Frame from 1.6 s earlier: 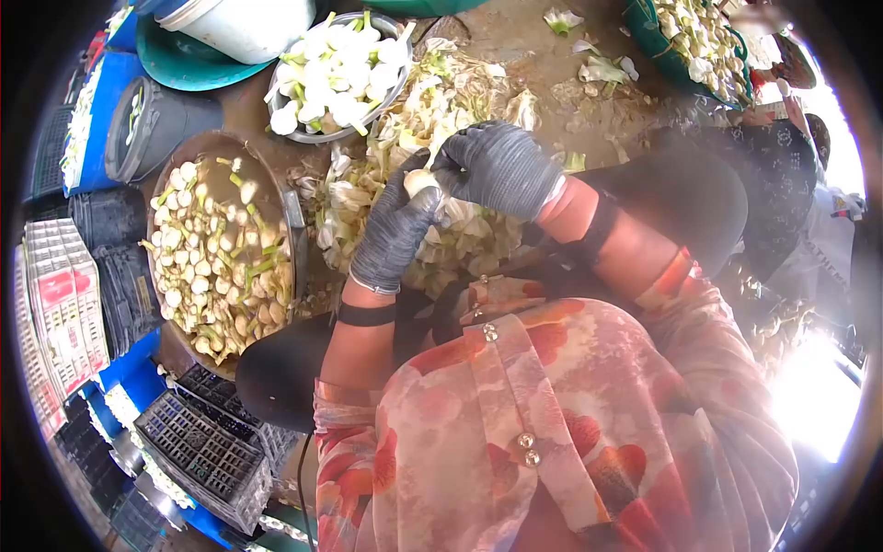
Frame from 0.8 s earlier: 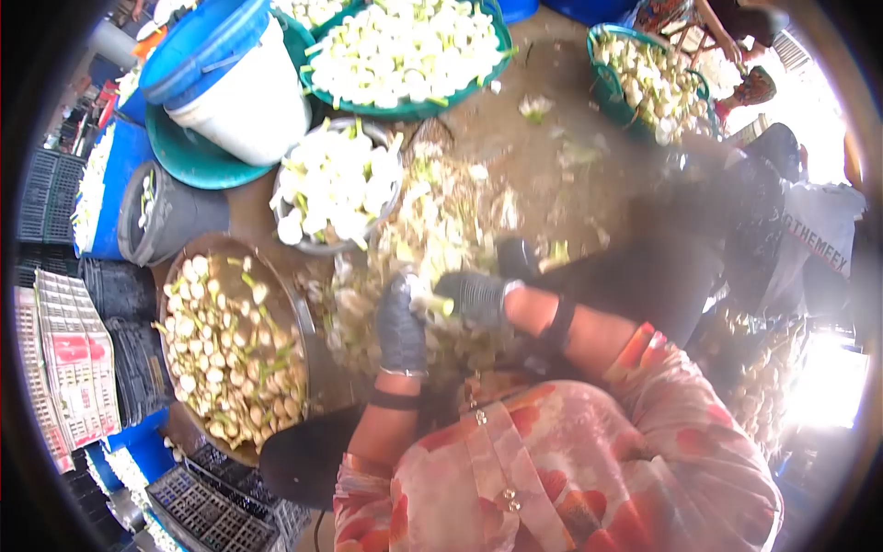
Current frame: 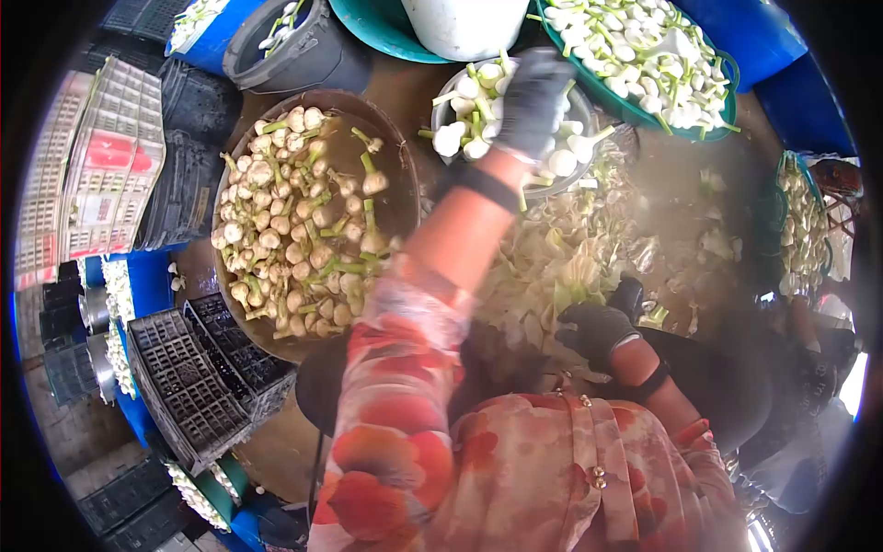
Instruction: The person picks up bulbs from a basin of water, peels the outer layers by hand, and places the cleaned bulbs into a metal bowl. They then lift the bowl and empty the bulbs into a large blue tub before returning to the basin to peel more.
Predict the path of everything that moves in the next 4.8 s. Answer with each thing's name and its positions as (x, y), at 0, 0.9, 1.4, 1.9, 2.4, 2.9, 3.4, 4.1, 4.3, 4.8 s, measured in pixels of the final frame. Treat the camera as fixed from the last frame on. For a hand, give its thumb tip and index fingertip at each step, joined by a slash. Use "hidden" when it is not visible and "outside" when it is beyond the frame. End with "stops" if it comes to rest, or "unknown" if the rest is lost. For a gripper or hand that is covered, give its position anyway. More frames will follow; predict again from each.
garlic bulb with green stem: hidden (435, 166) (597, 307) (598, 326) (594, 341) (603, 338) (577, 284) hidden hidden hidden
left hand: (562, 84)/(566, 65) (431, 172)/(435, 147) (597, 321)/(594, 284) (594, 335)/(601, 300) (604, 363)/(613, 308) (606, 361)/(623, 309) (577, 272)/(593, 273) (405, 100)/(410, 95) (359, 159)/(351, 165) (345, 188)/(350, 197)
right hand: (563, 332)/(569, 322) (587, 274)/(590, 268) (623, 322)/(629, 311) (643, 295)/(643, 288) (616, 350)/(625, 339) (619, 328)/(617, 324) (596, 335)/(594, 331) (563, 340)/(572, 335) (555, 333)/(562, 327) (552, 343)/(558, 338)

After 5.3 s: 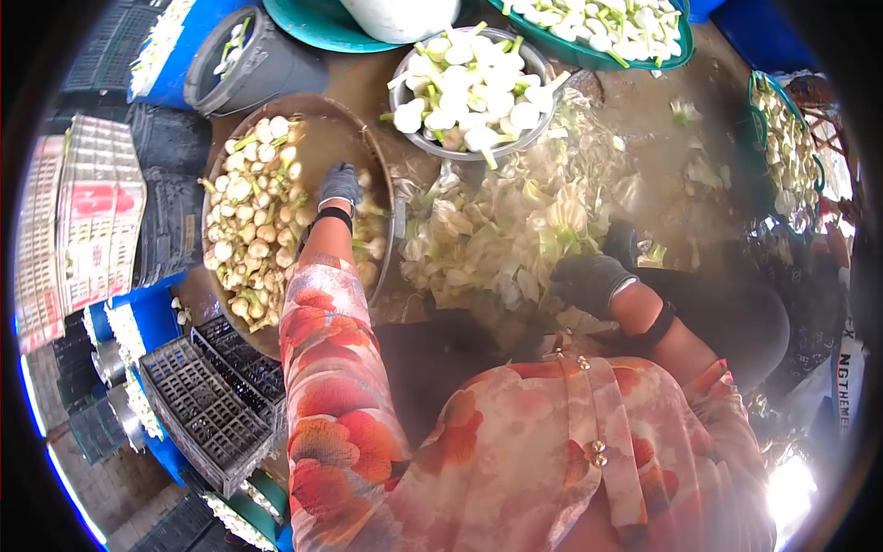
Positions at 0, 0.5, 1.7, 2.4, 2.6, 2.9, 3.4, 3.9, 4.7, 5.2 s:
garlic bulb with green stem: hidden (372, 173) (580, 265) (590, 266) (593, 272) (602, 252) (605, 218) hidden hidden hidden
left hand: (349, 163)/(352, 167) (375, 172)/(375, 156) (585, 278)/(582, 233) (602, 283)/(588, 237) (606, 287)/(590, 234) (608, 280)/(607, 220) (603, 212)/(608, 200) outside (540, 152)/(527, 132) (547, 228)/(541, 184)
right hand: (557, 291)/(562, 288) (550, 243)/(552, 235) (634, 257)/(629, 239) (612, 258)/(617, 253) (611, 265)/(607, 259) (629, 251)/(607, 236) (635, 211)/(617, 209) (556, 280)/(556, 265) (547, 273)/(561, 273) (529, 256)/(520, 224)

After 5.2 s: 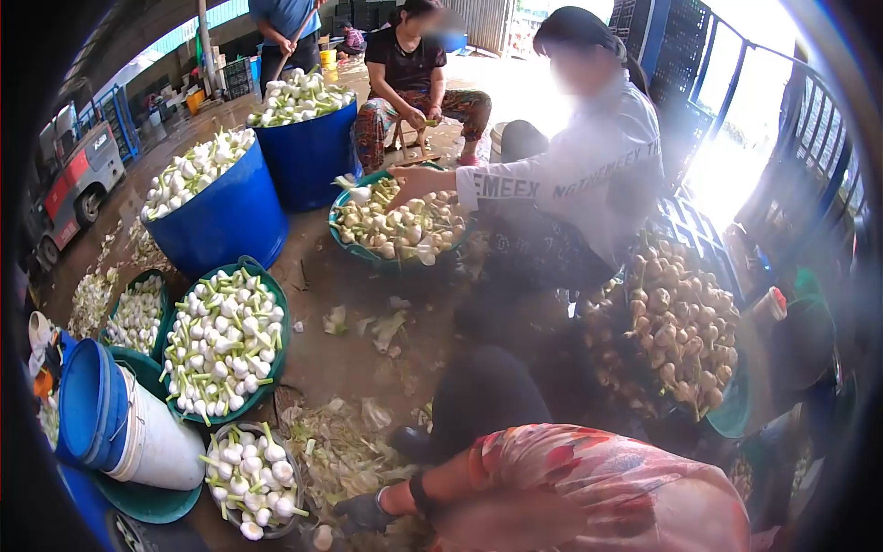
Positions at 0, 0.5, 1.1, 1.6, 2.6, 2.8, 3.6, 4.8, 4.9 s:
large garlic bulb with green stem: (323, 537) (334, 524) (339, 523) (334, 534) (353, 524) (342, 525) (257, 495) (303, 523) (299, 514)
left hand: (336, 529)/(308, 516) (339, 526)/(329, 515) (351, 526)/(328, 517) (339, 538)/(325, 519) (371, 533)/(338, 512) (366, 529)/(332, 512) (238, 503)/(248, 480) (270, 525)/(279, 511) (271, 527)/(279, 511)
right hand: (357, 541)/(340, 530) (352, 536)/(319, 517) (340, 509)/(343, 502) (335, 518)/(323, 504) (347, 510)/(349, 502) (356, 521)/(354, 507) (401, 530)/(393, 517) (302, 499)/(306, 506) (303, 489)/(305, 498)

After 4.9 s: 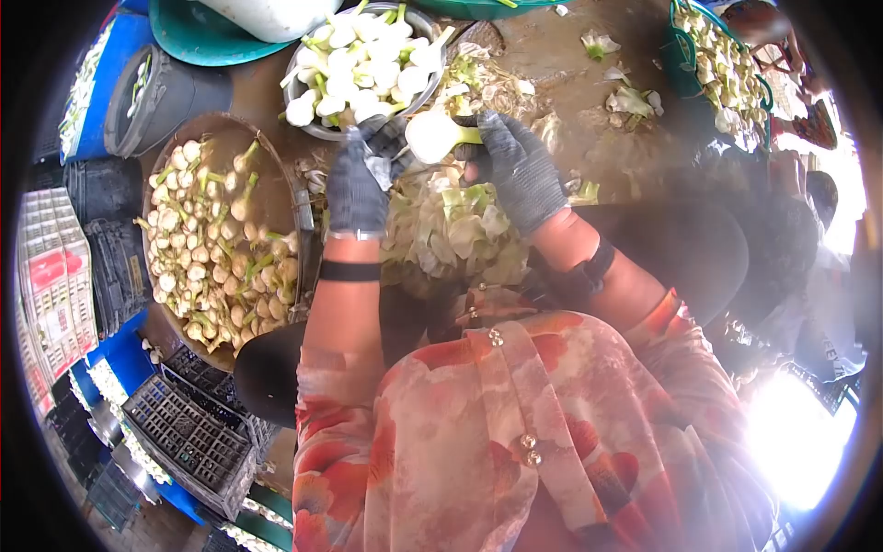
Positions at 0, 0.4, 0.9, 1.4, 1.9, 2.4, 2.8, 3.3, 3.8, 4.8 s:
large garlic bulb with green stem: (430, 135) (505, 21) hidden hidden hidden hidden hidden hidden hidden hidden
garlic bulb with green stem: hidden hidden hidden hidden (402, 203) (439, 189) (440, 189) (459, 190) (453, 177) (470, 209)
left hand: (355, 119)/(386, 111) (412, 155)/(413, 138) (234, 154)/(220, 144) (263, 177)/(261, 177) (381, 178)/(403, 168) (442, 200)/(431, 176) (431, 194)/(433, 166) (448, 193)/(449, 165) (452, 188)/(449, 162) (487, 231)/(482, 176)
right hand: (485, 117)/(463, 127) (570, 55)/(527, 40) (441, 121)/(428, 122) (420, 171)/(414, 159) (413, 204)/(405, 174) (471, 190)/(477, 182) (514, 141)/(515, 140) (512, 155)/(513, 151) (497, 201)/(501, 188) (492, 194)/(497, 184)

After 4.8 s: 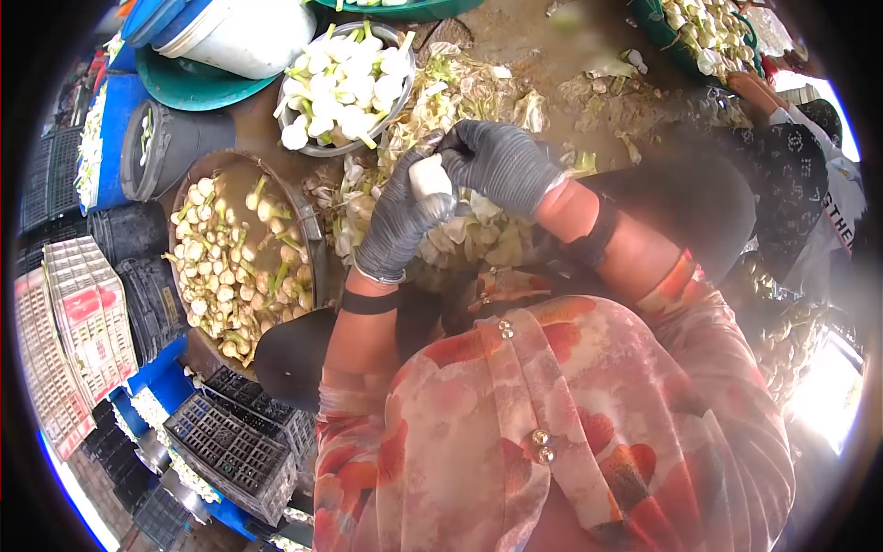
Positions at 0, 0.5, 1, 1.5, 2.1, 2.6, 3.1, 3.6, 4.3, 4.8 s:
garlic bulb with green stem: (430, 179) (407, 152) (409, 136) outside hidden hidden hidden hidden hidden hidden
garlic bulb with green stem: hidden hidden hidden hidden hidden hidden (404, 183) (412, 160) (415, 172) (428, 180)
left hand: (445, 195)/(439, 148) (424, 156)/(413, 128) (366, 108)/(390, 96) (301, 9)/outside (246, 173)/(240, 165) (271, 213)/(261, 216) (356, 163)/(381, 152) (420, 171)/(403, 146) (407, 174)/(429, 158) (441, 196)/(430, 158)
right hand: (447, 161)/(456, 153) (438, 158)/(437, 157) (460, 158)/(444, 140) (453, 183)/(466, 178) (446, 191)/(458, 186) (438, 175)/(464, 173) (417, 204)/(395, 156) (444, 156)/(451, 146) (452, 153)/(448, 138) (448, 162)/(452, 156)

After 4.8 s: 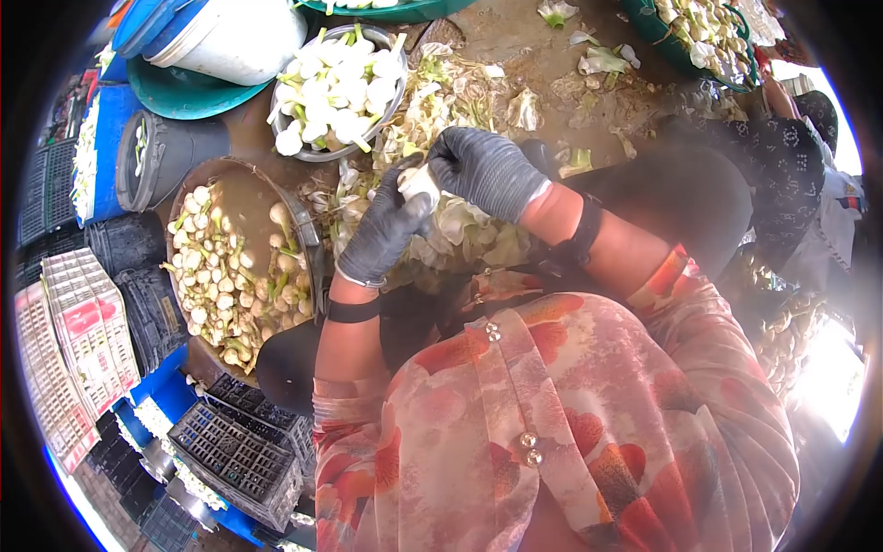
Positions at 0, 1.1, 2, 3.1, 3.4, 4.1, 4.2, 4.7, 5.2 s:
garlic bulb with green stem: (418, 186) (413, 173) (362, 120) hidden hidden hidden hidden hidden hidden
large garlic bulb with green stem: (279, 214) (279, 214) (279, 214) (273, 222) (272, 224) (397, 181) (402, 175) (416, 170) (411, 173)
left hand: (432, 201)/(419, 164) (427, 200)/(387, 139) (333, 117)/(355, 107) (279, 211)/(282, 204) (273, 212)/(270, 212) (397, 196)/(385, 168) (403, 188)/(389, 163) (414, 185)/(401, 157) (409, 183)/(398, 155)
right hand: (437, 168)/(440, 161) (431, 152)/(438, 149) (459, 193)/(481, 184) (422, 182)/(426, 183) (408, 182)/(426, 180) (407, 205)/(399, 152) (419, 184)/(414, 145) (443, 150)/(452, 144) (434, 162)/(437, 145)

